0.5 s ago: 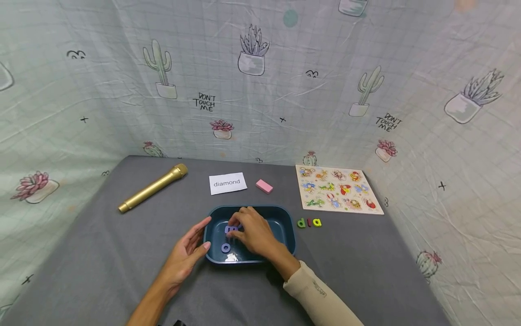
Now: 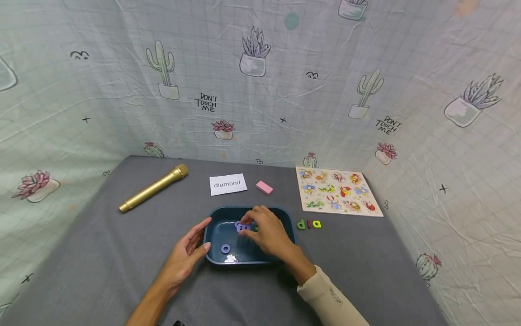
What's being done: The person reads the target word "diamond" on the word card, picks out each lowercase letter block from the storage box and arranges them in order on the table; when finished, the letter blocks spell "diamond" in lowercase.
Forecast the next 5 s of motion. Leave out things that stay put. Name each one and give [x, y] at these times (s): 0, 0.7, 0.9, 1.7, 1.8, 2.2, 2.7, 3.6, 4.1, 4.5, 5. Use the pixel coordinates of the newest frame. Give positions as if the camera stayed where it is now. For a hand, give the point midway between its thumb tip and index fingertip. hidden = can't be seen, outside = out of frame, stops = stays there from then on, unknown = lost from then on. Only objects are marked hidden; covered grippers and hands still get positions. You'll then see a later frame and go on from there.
purple letter m block: [243, 227] [268, 218] [277, 216] [308, 213] [313, 214] [324, 216] [330, 221] stops
right hand: [238, 230] [263, 220] [272, 218] [306, 215] [309, 216] [321, 219] [327, 222] [326, 225] [322, 216] [303, 210] [274, 217]

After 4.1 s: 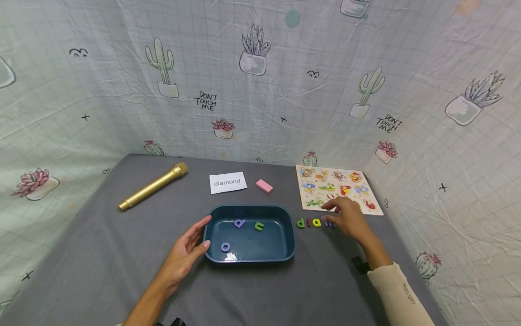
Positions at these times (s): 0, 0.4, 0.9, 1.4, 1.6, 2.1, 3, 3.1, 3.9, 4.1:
right hand: [322, 214] [303, 208] [273, 216] [248, 226] [239, 229] [226, 236] [221, 248] [222, 249] [225, 245] [226, 238]

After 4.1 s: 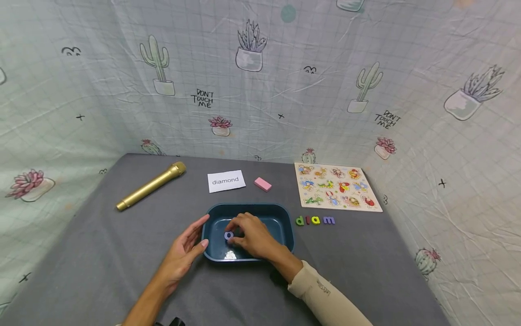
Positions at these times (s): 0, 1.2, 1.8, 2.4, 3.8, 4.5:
purple letter o block: [229, 236] [243, 220] [274, 214] [301, 214] [341, 218] [341, 221]
right hand: [225, 237] [240, 222] [271, 216] [300, 215] [339, 219] [341, 223]

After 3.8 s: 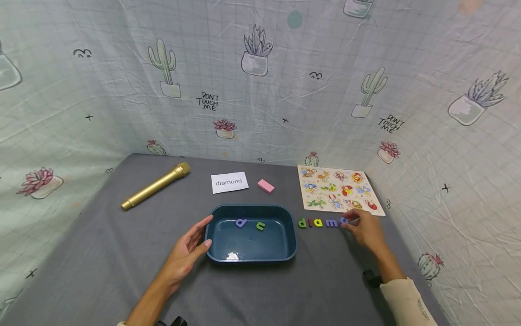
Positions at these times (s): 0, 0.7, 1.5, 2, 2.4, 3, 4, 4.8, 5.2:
right hand: [342, 222] [343, 226] [341, 213] [323, 206] [308, 208] [272, 222] [256, 227] [254, 233] [251, 234]

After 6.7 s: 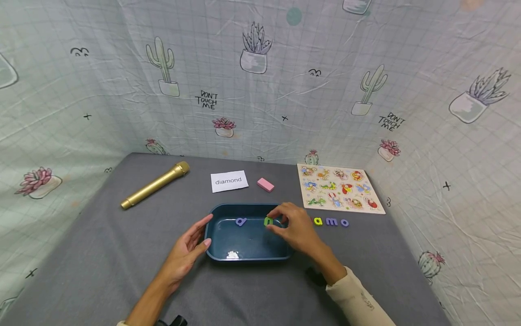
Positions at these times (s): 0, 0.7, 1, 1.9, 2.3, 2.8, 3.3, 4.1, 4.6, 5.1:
green letter n block: [269, 222] [292, 220] [302, 219] [325, 217] [339, 214] [351, 218] [357, 215] [357, 225] stops
right hand: [266, 224] [289, 222] [299, 221] [322, 219] [335, 216] [347, 219] [353, 217] [353, 228] stops

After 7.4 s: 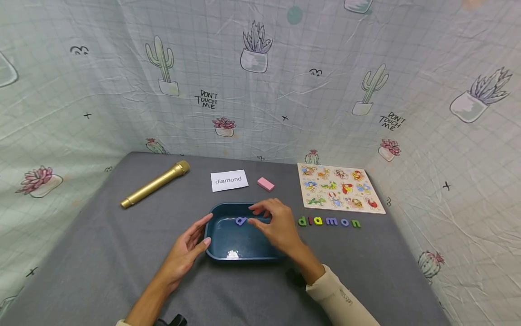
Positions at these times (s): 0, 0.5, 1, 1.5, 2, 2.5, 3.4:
purple letter d block: [240, 221] [240, 221] [240, 221] [243, 232] [243, 232] [241, 233] [247, 220]
right hand: [247, 216] [236, 220] [237, 225] [237, 232] [237, 233] [236, 234] [243, 223]

